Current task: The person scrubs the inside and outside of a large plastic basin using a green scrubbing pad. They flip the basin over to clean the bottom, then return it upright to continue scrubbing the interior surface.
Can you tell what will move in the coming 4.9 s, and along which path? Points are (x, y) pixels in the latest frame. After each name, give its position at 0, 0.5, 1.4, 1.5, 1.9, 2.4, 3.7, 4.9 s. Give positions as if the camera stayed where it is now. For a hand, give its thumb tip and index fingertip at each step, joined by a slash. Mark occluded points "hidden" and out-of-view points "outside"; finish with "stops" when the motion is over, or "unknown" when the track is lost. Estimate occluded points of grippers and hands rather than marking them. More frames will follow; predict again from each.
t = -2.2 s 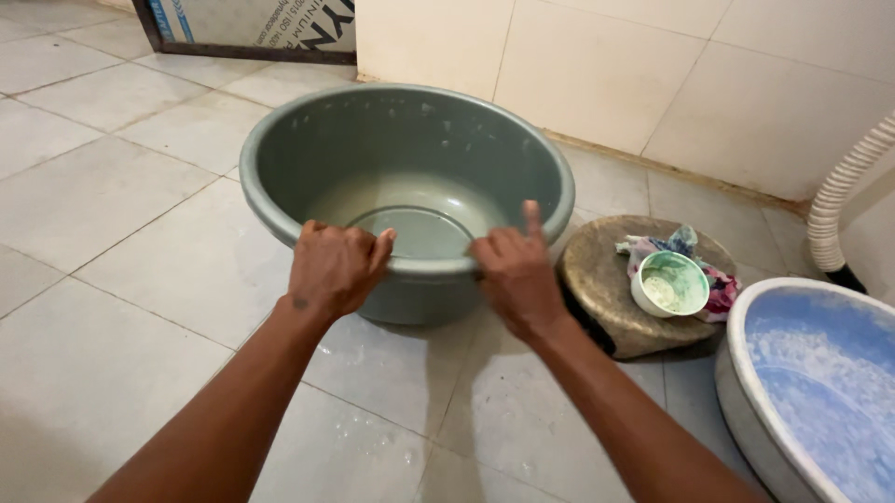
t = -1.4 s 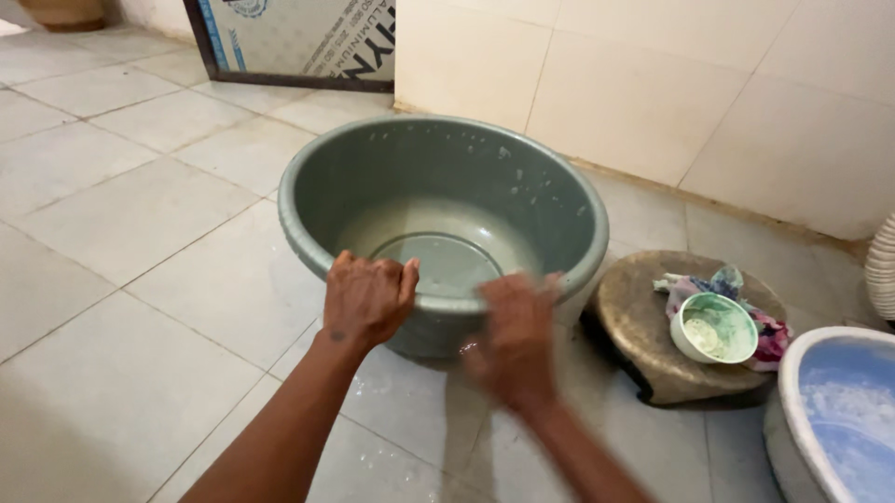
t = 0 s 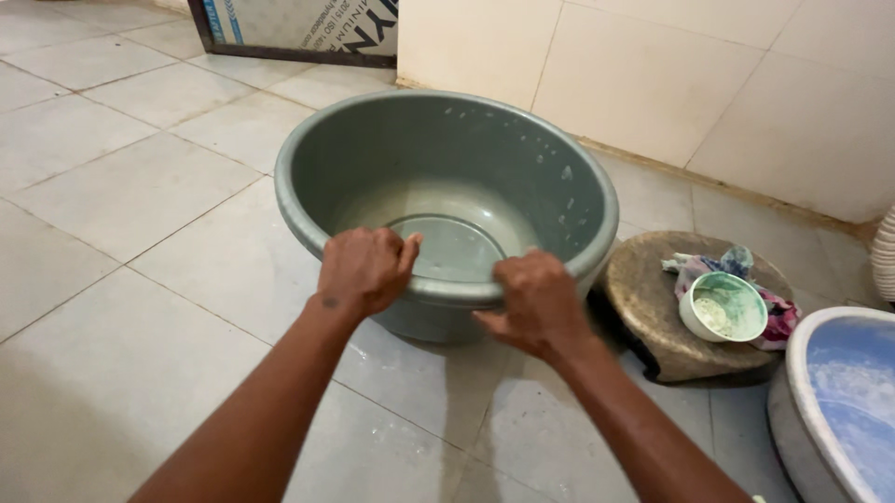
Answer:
large gray-green plastic basin: (446, 207) (463, 211) (464, 207) (465, 210) (463, 212) (449, 204) (445, 201) (461, 202)
green scrubbing pad: hidden (567, 286) (537, 287) (536, 288) (529, 291) hidden (467, 283) hidden
left hand: (420, 234)/(398, 270) (405, 222)/(385, 269) (421, 222)/(384, 270) (420, 222)/(383, 269) (416, 224)/(392, 268) (432, 237)/(402, 276) (424, 238)/(391, 280) (413, 237)/(393, 246)
right hand: (481, 312)/(504, 291) (545, 295)/(568, 266) (509, 322)/(531, 275) (435, 332)/(469, 280) (513, 317)/(530, 270) (414, 292)/(430, 257) (443, 308)/(466, 281) (507, 301)/(495, 291)

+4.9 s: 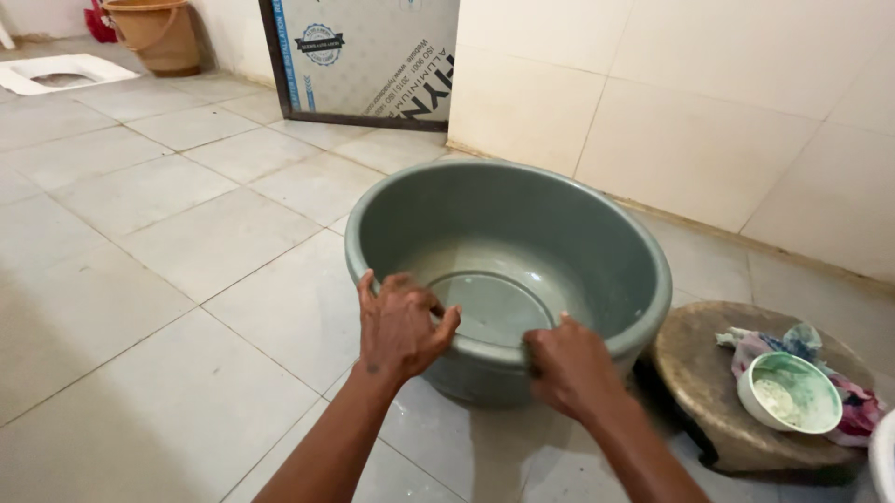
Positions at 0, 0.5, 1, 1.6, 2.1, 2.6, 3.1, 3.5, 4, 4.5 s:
large gray-green plastic basin: (503, 272) (507, 276) (505, 276) (493, 273) (492, 276) (502, 277) (470, 268) (494, 276) (491, 269) (500, 272)
green scrubbing pad: hidden hidden (446, 362) hidden hidden hidden hidden (601, 339) (495, 358) (513, 376)
left hand: (457, 304)/(436, 311) (455, 297)/(437, 326) (450, 296)/(438, 319) (449, 299)/(430, 325) (447, 304)/(428, 334) (448, 299)/(432, 329) (478, 304)/(448, 343) (457, 302)/(417, 344) (447, 298)/(423, 331) (466, 344)/(421, 364)
right hand: (548, 374)/(535, 361) (546, 380)/(528, 349) (429, 387)/(456, 339) (586, 341)/(594, 332) (643, 352)/(626, 328) (500, 386)/(519, 350) (474, 332)/(475, 325) (565, 368)/(593, 324) (473, 373)/(500, 325) (528, 405)/(520, 382)

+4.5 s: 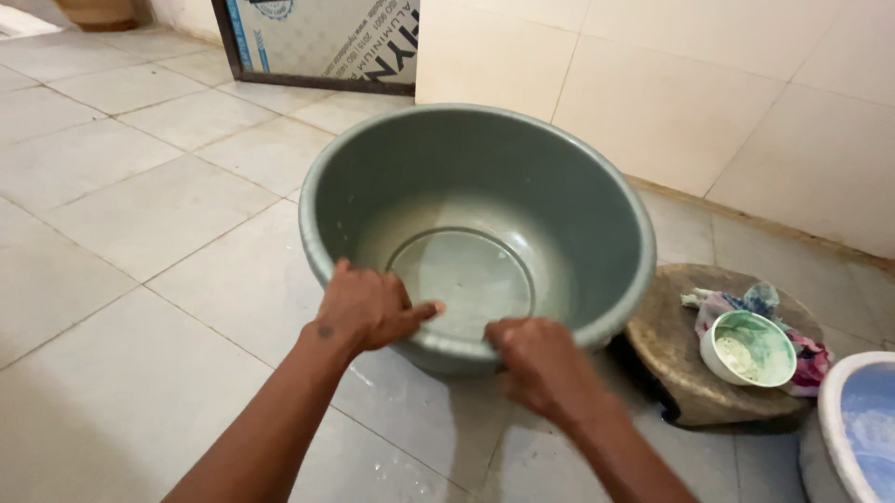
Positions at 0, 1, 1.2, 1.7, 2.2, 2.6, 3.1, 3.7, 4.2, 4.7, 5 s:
large gray-green plastic basin: (475, 238) (481, 240) (479, 237) (511, 236) (491, 230) (484, 242) (483, 238) (500, 242) (549, 250) (523, 234) (478, 225)
green scrubbing pad: (489, 344) (516, 368) (546, 339) (547, 338) (527, 345) (530, 378) (433, 362) (443, 371) (468, 368) (465, 354) (516, 317)
left hand: (440, 313)/(394, 335) (426, 474)/(431, 379) (423, 480)/(428, 382) (396, 472)/(426, 377) (404, 461)/(421, 388) (407, 469)/(418, 379) (393, 440)/(414, 372) (390, 467)/(411, 379) (390, 480)/(429, 383) outside/(430, 391) (460, 500)/(454, 384)
right hand: (504, 373)/(496, 350) (489, 396)/(513, 360) (499, 375)/(529, 343) (515, 366)/(524, 346) (484, 378)/(496, 383) (522, 467)/(532, 402) (411, 432)/(412, 373) (428, 381)/(432, 363) (451, 397)/(459, 378) (455, 408)/(455, 396) (511, 355)/(516, 322)

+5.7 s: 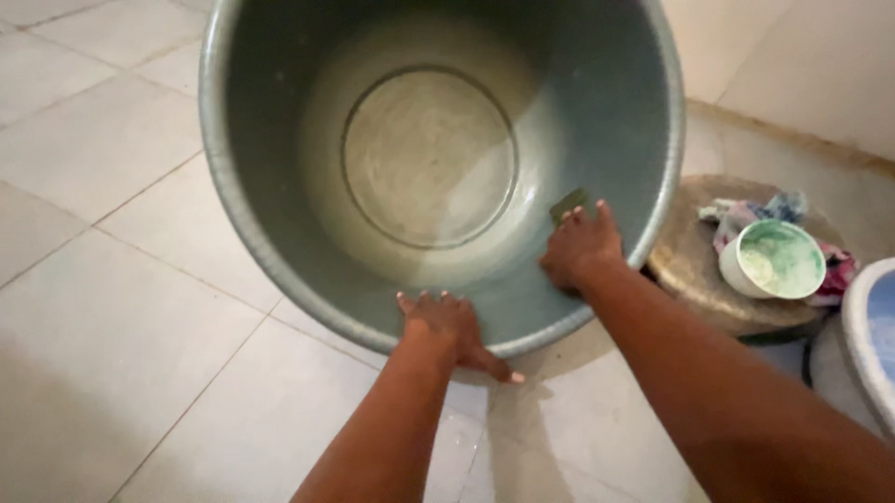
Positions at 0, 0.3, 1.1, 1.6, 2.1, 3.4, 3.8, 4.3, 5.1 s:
large gray-green plastic basin: (439, 147) (423, 154) (425, 151) (436, 142) (461, 141) (484, 134) (496, 130) (453, 128) (459, 140)
green scrubbing pad: (569, 208) (461, 286) (556, 243) (557, 228) (570, 238) (564, 257) (448, 296) (435, 300) (582, 249)
left hand: (511, 389)/(456, 318) (509, 398)/(465, 306) (521, 382)/(459, 298) (486, 397)/(440, 301) (451, 405)/(433, 299) (400, 389)/(402, 294) (411, 378)/(410, 301) (416, 372)/(416, 309) (424, 375)/(416, 305)
right hand: (540, 250)/(557, 237) (440, 317)/(450, 319) (565, 254)/(558, 259) (537, 272)/(537, 254) (527, 285)/(542, 245) (520, 309)/(539, 253) (441, 348)/(436, 306) (415, 344)/(421, 304) (533, 304)/(567, 259)

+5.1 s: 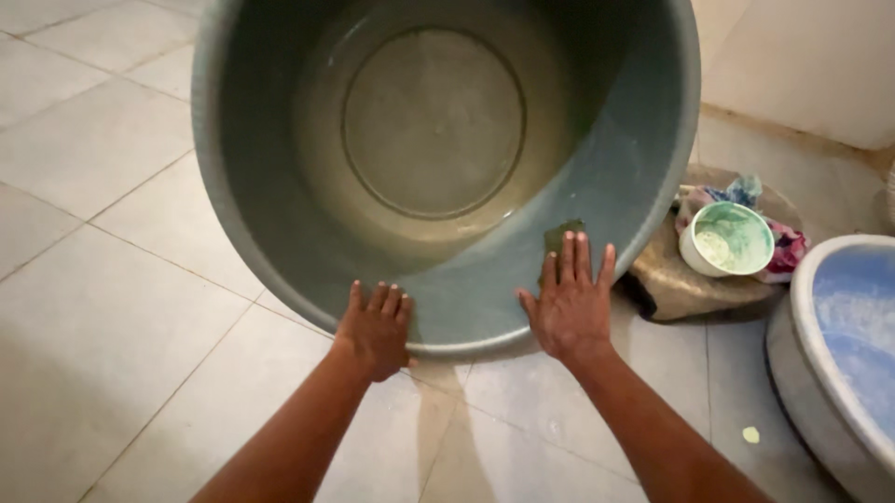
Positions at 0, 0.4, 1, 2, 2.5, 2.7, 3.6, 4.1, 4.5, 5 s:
large gray-green plastic basin: (445, 137) (463, 134) (471, 140) (447, 128) (487, 136) (480, 143) (433, 136) (446, 138) (465, 137) (443, 128)
green scrubbing pad: (562, 240) (460, 301) (466, 291) (487, 269) (451, 296) (541, 264) (432, 294) (431, 301) (527, 270) (436, 287)
left hand: (412, 361)/(405, 295) (397, 357)/(397, 288) (427, 377)/(413, 285) (403, 366)/(415, 285) (397, 371)/(411, 288) (400, 369)/(412, 289) (406, 370)/(409, 289) (401, 364)/(407, 287) (402, 362)/(404, 282) (426, 371)/(427, 316)
right hand: (515, 292)/(549, 250) (467, 392)/(454, 312) (504, 333)/(458, 296) (478, 296)/(494, 295) (459, 320)/(464, 316) (527, 278)/(543, 288) (434, 320)/(438, 327) (410, 350)/(415, 309) (533, 311)/(514, 282) (437, 351)/(429, 313)

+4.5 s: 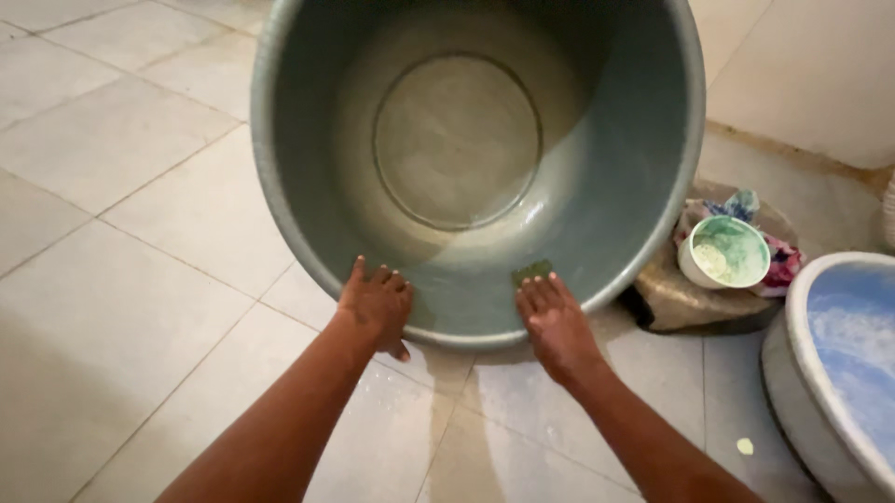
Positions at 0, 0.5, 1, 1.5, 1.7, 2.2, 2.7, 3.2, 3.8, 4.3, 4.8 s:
large gray-green plastic basin: (475, 142) (454, 133) (428, 134) (470, 138) (489, 143) (468, 134) (454, 140) (456, 133) (428, 130) (429, 130) (489, 142)
green scrubbing pad: (531, 275) (441, 289) (464, 281) (472, 280) (472, 278) (454, 267) (434, 253) (462, 269) (455, 274) (464, 276) (463, 291)
left hand: (406, 362)/(410, 283) (430, 372)/(431, 317) (418, 366)/(416, 313) (385, 358)/(394, 318) (373, 357)/(394, 307) (373, 353)/(390, 312) (410, 366)/(402, 287) (403, 355)/(390, 321) (395, 346)/(392, 320) (391, 357)/(392, 308) (417, 328)/(407, 290)
right hand: (536, 315)/(518, 286) (441, 352)/(433, 315) (446, 322)/(457, 318) (464, 315)/(465, 302) (474, 316)/(472, 306) (444, 285)/(454, 282) (430, 279)/(438, 263) (459, 282)/(466, 286) (455, 288)/(476, 300) (472, 292)/(478, 301) (470, 311)/(483, 309)

